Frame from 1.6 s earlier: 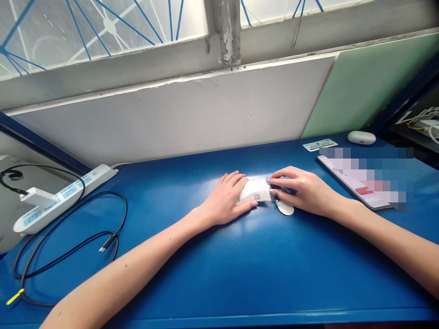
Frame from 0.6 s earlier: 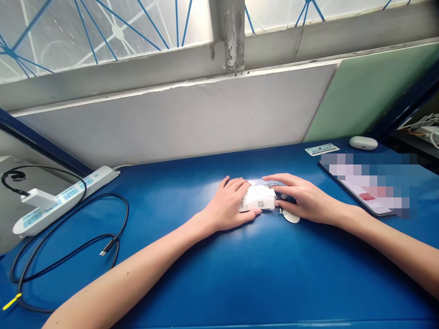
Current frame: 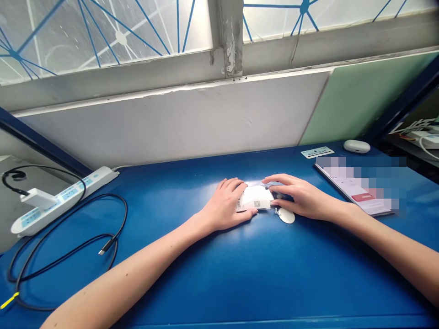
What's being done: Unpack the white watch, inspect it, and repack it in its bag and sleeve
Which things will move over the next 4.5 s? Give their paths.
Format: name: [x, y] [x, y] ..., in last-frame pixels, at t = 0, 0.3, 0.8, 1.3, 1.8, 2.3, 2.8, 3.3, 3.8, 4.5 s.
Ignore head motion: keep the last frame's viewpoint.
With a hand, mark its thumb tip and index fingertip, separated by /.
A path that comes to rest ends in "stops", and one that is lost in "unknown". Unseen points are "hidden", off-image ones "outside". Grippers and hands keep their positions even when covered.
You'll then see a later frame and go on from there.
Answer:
white wristwatch: hidden hidden [272, 195] [273, 193] [275, 193] [277, 183] [268, 181] [265, 189] [261, 188] [246, 171]
left hand: [256, 212]/[252, 192] [256, 212]/[251, 191] [254, 211]/[248, 187] [254, 210]/[248, 185] [254, 212]/[247, 189] [252, 210]/[247, 189] [255, 211]/[247, 183] [262, 208]/[261, 181] [255, 198]/[265, 190] [259, 180]/[270, 187]
right hand: [273, 201]/[271, 200] [274, 201]/[269, 198] [277, 198]/[269, 195] [280, 201]/[272, 190] [281, 202]/[274, 192] [281, 188]/[277, 184] [283, 186]/[275, 165] [275, 196]/[266, 188] [269, 195]/[260, 183] [241, 156]/[232, 159]

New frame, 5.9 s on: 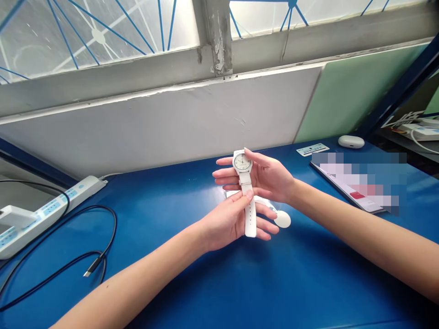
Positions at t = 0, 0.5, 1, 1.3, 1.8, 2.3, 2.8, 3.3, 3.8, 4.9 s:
white wristwatch: [244, 174] [266, 150] [259, 159] [242, 175] [244, 170] [249, 173] [248, 175] [247, 173] [240, 172] [248, 178]
left hand: [258, 189]/[269, 199] [258, 194]/[270, 202] [261, 192]/[265, 187] [261, 188]/[261, 192] [262, 187]/[266, 190] [263, 191]/[270, 197] [260, 189]/[270, 203] [253, 183]/[267, 202] [227, 166]/[248, 207] [267, 200]/[264, 201]
right hand: [241, 151]/[220, 165] [268, 128]/[250, 134] [262, 136]/[228, 146] [230, 169]/[226, 176] [238, 153]/[227, 160] [241, 162]/[230, 161] [255, 133]/[226, 158] [251, 145]/[229, 158] [249, 152]/[239, 161] [239, 157]/[221, 169]

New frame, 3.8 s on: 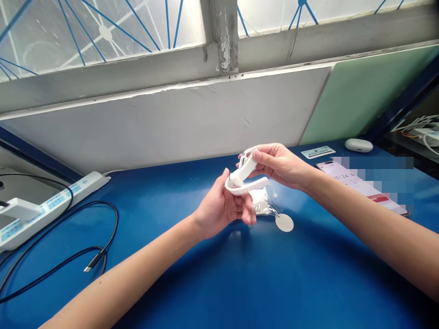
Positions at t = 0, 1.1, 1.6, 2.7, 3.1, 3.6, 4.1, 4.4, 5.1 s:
white wristwatch: [243, 173] [251, 180] [252, 178] [247, 165] [240, 171] [246, 179] [238, 170] [252, 189] [266, 197]
left hand: [230, 166]/[250, 209] [270, 202]/[267, 204] [267, 200]/[274, 204] [247, 184]/[254, 181] [258, 190]/[259, 194] [263, 195]/[264, 204] [249, 183]/[250, 184] [246, 195]/[252, 190] [259, 221]/[254, 197]
right hand: [253, 153]/[242, 162] [243, 157]/[224, 169] [247, 157]/[227, 160] [248, 148]/[241, 149] [240, 159]/[238, 165] [245, 150]/[230, 168] [243, 153]/[232, 161] [259, 203]/[247, 180] [280, 203]/[270, 198]

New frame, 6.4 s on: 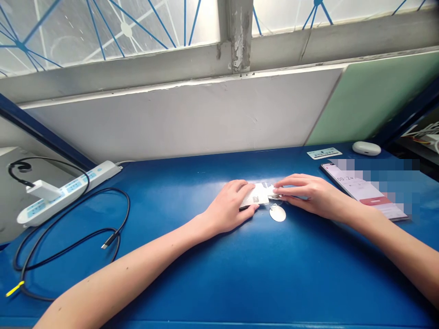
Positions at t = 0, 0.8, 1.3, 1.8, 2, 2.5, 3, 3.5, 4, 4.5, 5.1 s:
left hand: [258, 207]/[258, 190] [257, 206]/[258, 190] [257, 206]/[259, 190] [259, 208]/[259, 191] [261, 216]/[258, 189] [257, 210]/[257, 190] stops
right hand: [284, 197]/[272, 195] [279, 200]/[267, 198] [281, 198]/[269, 198] [279, 204]/[263, 202] [281, 198]/[267, 194] [275, 200]/[267, 195] [274, 205]/[262, 197] [274, 200]/[262, 198] [274, 206]/[260, 196] stops

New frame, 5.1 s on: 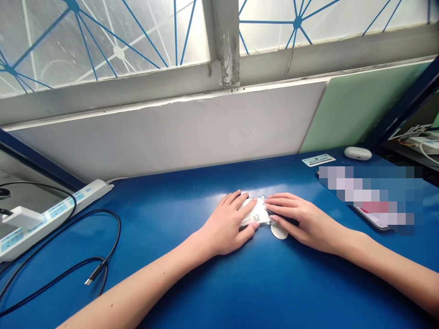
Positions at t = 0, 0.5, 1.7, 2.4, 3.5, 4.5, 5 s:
clear plastic bag with white card and round tag: [255, 211] [255, 212] [256, 212] [257, 210] [255, 210] [263, 204] [268, 216]
left hand: [257, 227]/[256, 202] [257, 227]/[257, 202] [257, 227]/[257, 202] [259, 227]/[256, 201] [260, 228]/[256, 200] [256, 222]/[259, 199] [261, 244]/[252, 184]
right hand: [276, 219]/[261, 211] [276, 219]/[261, 210] [276, 218]/[263, 213] [276, 215]/[261, 209] [272, 215]/[258, 208] [292, 186]/[286, 189] [280, 193]/[276, 199]

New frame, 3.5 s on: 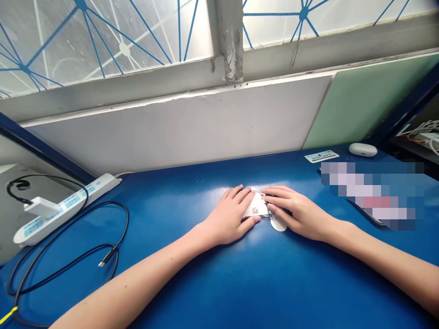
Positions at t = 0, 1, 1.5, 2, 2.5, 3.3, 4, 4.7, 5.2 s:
white wristwatch: hidden [264, 197] [270, 202] [265, 208] [265, 206] [264, 204] [264, 203] [260, 200] [264, 204]
clear plastic bag with white card and round tag: [255, 204] [263, 198] [267, 209] [268, 216] [267, 210] [266, 209] [265, 208] [259, 204] [261, 205]
left hand: [260, 220]/[257, 194] [256, 214]/[259, 193] [260, 235]/[253, 178] [264, 247]/[265, 196] [266, 237]/[259, 193] [264, 238]/[258, 193] [264, 237]/[257, 193] [248, 210]/[247, 190] [258, 222]/[253, 193]
right hand: [271, 209]/[258, 202] [291, 181]/[286, 184] [280, 187]/[277, 193] [276, 196]/[269, 193] [276, 230]/[265, 188] [279, 227]/[267, 184] [279, 227]/[266, 184] [279, 197]/[274, 193] [279, 210]/[267, 192]

